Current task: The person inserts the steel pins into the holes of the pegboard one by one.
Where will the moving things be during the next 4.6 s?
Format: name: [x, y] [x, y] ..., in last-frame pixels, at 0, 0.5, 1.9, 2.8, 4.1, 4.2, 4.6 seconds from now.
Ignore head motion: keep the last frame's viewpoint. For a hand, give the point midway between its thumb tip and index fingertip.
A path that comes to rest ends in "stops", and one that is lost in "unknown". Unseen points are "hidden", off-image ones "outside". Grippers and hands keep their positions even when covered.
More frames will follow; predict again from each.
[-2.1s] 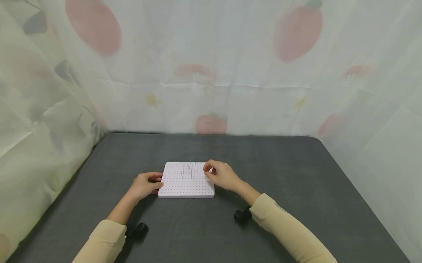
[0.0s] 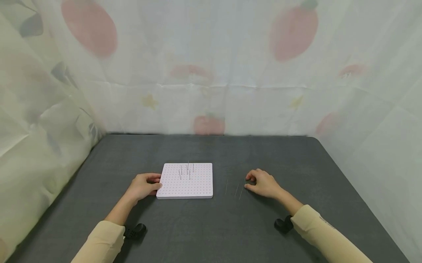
thin steel pin: [247, 186] [248, 184] [247, 181] [245, 174] [216, 167] [213, 167] [203, 169]
right hand: [242, 185] [243, 183] [242, 182] [240, 174] [212, 167] [209, 167] [200, 167]

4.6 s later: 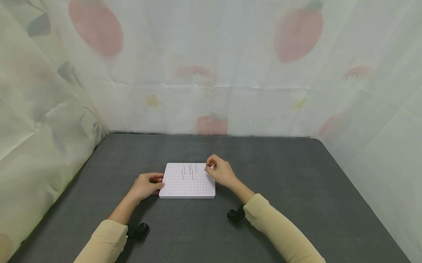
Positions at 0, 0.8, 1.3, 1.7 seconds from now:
thin steel pin: [206, 169] [198, 170] [198, 173] [198, 174]
right hand: [203, 167] [195, 170] stops

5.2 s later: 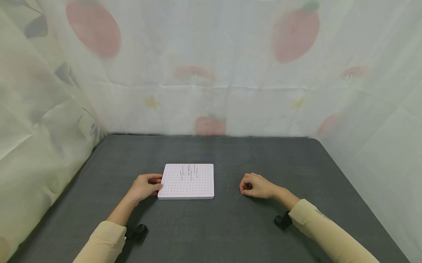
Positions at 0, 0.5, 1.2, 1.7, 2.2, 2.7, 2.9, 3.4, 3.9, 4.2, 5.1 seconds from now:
thin steel pin: [241, 193] [240, 192] [239, 182] [230, 176] [218, 175] [207, 177] [202, 178] [193, 181] [184, 183] stops
right hand: [237, 194] [237, 193] [234, 184] [225, 177] [214, 174] [203, 175] [199, 177] [190, 179] [181, 181] [180, 182] [179, 185]

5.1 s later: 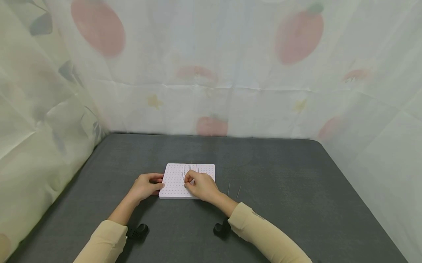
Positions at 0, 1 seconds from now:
right hand: [180, 185] [191, 181]

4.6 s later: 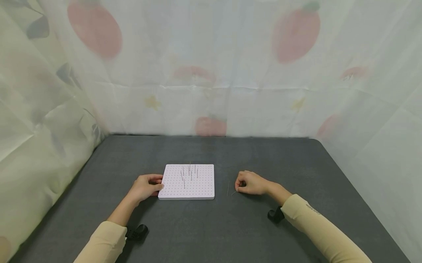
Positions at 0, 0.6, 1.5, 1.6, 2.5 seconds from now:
thin steel pin: [236, 191] [235, 185] [227, 176] [225, 176] [212, 178]
right hand: [232, 191] [231, 186] [222, 177] [221, 177] [209, 177]

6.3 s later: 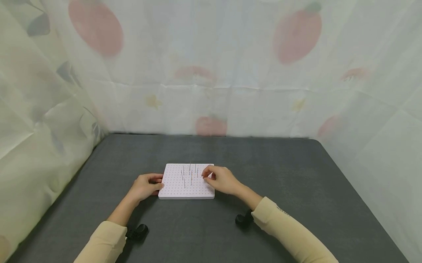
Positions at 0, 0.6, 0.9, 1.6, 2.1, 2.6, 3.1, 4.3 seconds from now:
thin steel pin: hidden [228, 189] [228, 189] [228, 189] [228, 188] [227, 188] [227, 188] [220, 176]
right hand: [199, 179] [217, 176] [221, 180] [223, 186] [223, 188] [224, 189] [224, 189] [216, 176]

